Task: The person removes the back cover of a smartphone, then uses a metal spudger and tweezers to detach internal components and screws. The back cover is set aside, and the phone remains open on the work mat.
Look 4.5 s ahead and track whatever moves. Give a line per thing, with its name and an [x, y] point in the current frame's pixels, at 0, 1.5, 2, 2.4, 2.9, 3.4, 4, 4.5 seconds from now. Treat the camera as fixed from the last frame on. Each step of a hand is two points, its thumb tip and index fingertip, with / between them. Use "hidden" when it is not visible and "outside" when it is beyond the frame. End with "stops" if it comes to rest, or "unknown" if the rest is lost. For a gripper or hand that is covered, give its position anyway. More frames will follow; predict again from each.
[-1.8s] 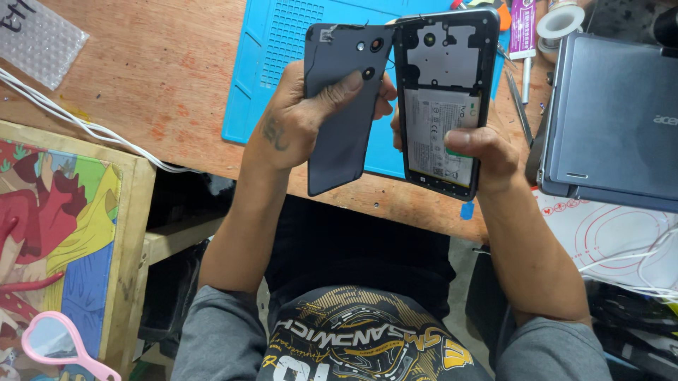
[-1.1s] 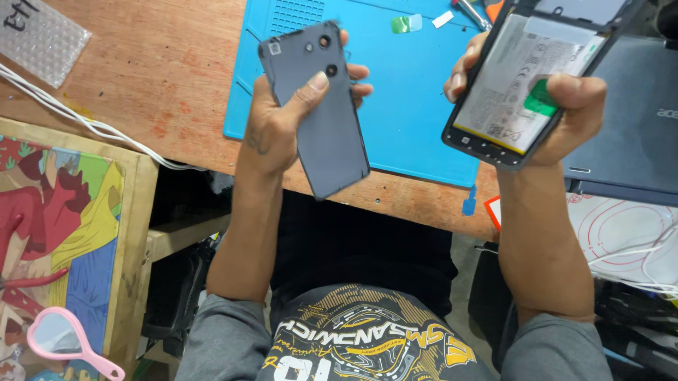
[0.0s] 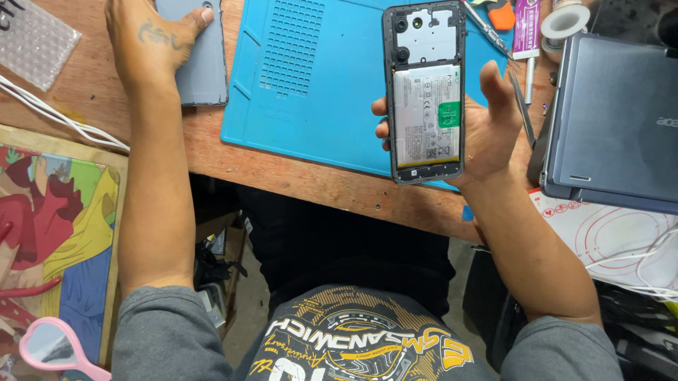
smartphone with exposed battery: [426, 93] [375, 167] [378, 169] [375, 171] [372, 168] [375, 151] [393, 141] [372, 161]
left hand: [212, 14]/outside [364, 116]/[358, 110] [346, 127]/[352, 119] [343, 125]/[347, 116] [339, 117]/[340, 118] [343, 118]/[346, 118] [317, 70]/[308, 92] [351, 106]/[350, 92]
right hand: [504, 70]/[399, 83] [407, 124]/[369, 153] [401, 135]/[361, 173] [393, 141]/[360, 174] [390, 163]/[355, 172] [383, 154]/[359, 151] [441, 100]/[364, 127] [411, 123]/[349, 158]

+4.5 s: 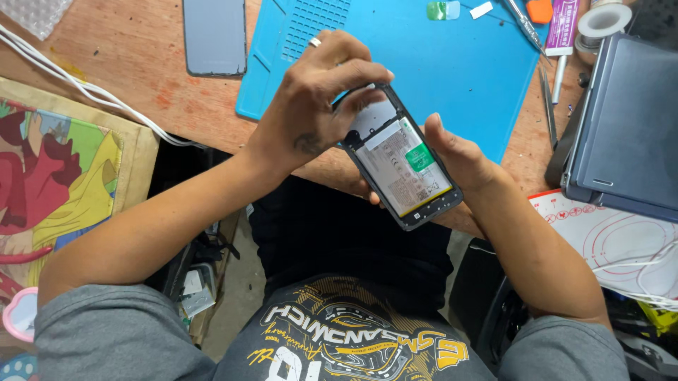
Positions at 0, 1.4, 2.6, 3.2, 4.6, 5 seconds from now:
left hand: [379, 94]/[382, 79] [338, 103]/[355, 98] [368, 88]/[359, 92] [371, 84]/[369, 80] [366, 104]/[356, 100] [369, 101]/[367, 93]
right hand: [441, 118]/[367, 149] [407, 130]/[363, 150] [415, 129]/[361, 147] [425, 119]/[364, 140] [395, 167]/[361, 161] [398, 163]/[362, 155]

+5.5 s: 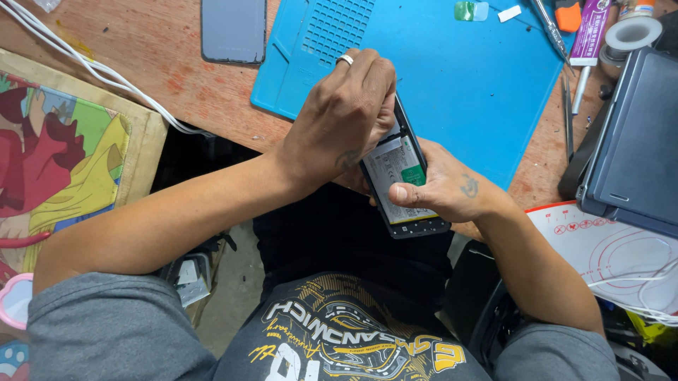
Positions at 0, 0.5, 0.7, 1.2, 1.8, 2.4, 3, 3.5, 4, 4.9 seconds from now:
smartphone with exposed battery: [394, 163] [398, 160] [404, 156] [520, 77] [506, 78] [501, 80] [443, 105] [369, 85] [375, 79] [380, 75]
left hand: [388, 99]/[381, 100] [386, 106]/[376, 102] [383, 98]/[373, 93] [370, 94]/[349, 102] [406, 79]/[391, 81] [412, 297]/[360, 248] [453, 90]/[454, 89] [379, 70]/[391, 57] [391, 71]/[382, 51] [366, 81]/[358, 35]
right hand: [395, 194]/[371, 163] [408, 182]/[373, 159] [417, 176]/[376, 153] [568, 73]/[495, 62] [554, 74]/[479, 65] [552, 76]/[473, 59] [484, 88]/[478, 46] [530, 62]/[552, 28] [558, 102]/[567, 81] [554, 104]/[569, 84]

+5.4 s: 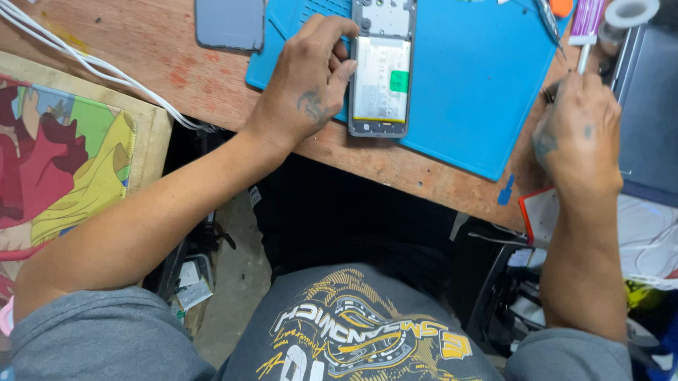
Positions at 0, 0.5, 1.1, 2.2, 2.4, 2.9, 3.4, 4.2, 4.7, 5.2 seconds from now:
metal tweezers: [554, 101] [563, 88] [434, 103] [398, 121] [398, 118] [394, 118] [392, 116] [390, 116] [391, 126] [393, 124]
left hand: [353, 62]/[356, 37] [343, 70]/[359, 38] [357, 78]/[362, 62] [362, 84]/[356, 63] stops
right hand: [561, 106]/[559, 106] [566, 87]/[565, 78] [419, 107]/[414, 96] [385, 147]/[362, 128] [385, 142]/[367, 123] [384, 137]/[363, 124] [385, 144]/[360, 124] [386, 138]/[361, 123] [379, 148]/[359, 128] [382, 144]/[364, 131]

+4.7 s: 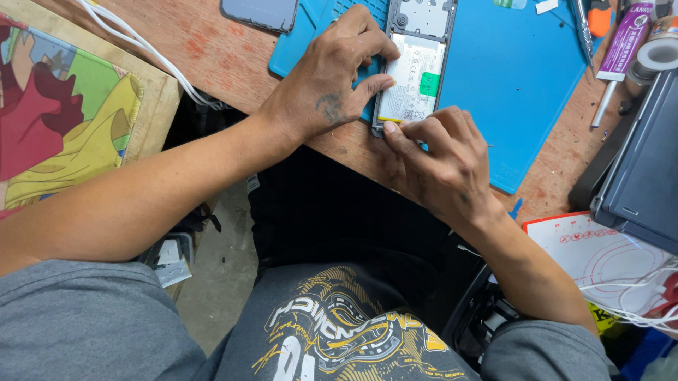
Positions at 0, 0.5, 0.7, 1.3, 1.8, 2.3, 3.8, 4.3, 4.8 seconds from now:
metal tweezers: [429, 137] [433, 136] [429, 141] [425, 134] [427, 137] [427, 134] [430, 130] [427, 131] [439, 127]
right hand: [399, 153]/[386, 129] [403, 150]/[390, 133] [395, 158]/[387, 134] [404, 146]/[388, 123] [396, 162]/[383, 133] [396, 156]/[382, 133] [410, 148]/[391, 125] [399, 146]/[384, 127] [427, 136]/[406, 118]

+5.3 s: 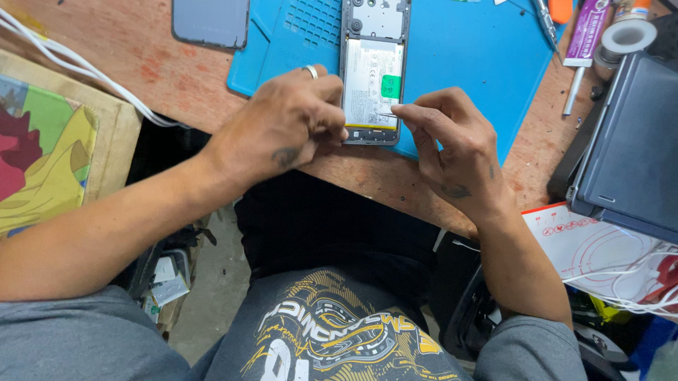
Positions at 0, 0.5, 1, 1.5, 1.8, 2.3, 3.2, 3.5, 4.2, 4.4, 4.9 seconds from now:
metal tweezers: [426, 120] [430, 114] [430, 106] [437, 99] [443, 98] [436, 86] [448, 40] [440, 39] [435, 28] [452, 21] [446, 11]
left hand: [334, 139]/[341, 139] [338, 128]/[338, 134] [330, 126]/[336, 131] [336, 103]/[335, 114] [328, 75]/[318, 86] [331, 75]/[329, 90] [373, 131]/[359, 120] [369, 135]/[359, 120] [367, 131]/[361, 115] stops
right hand: [408, 121]/[396, 107] [414, 113]/[403, 95] [416, 104]/[409, 91] [423, 98]/[420, 90] [429, 100]/[427, 75] [427, 88]/[424, 70] [433, 38]/[421, 13] [423, 35]/[414, 9] [417, 25]/outside [435, 27]/[426, 3] [449, 17]/[424, 3]

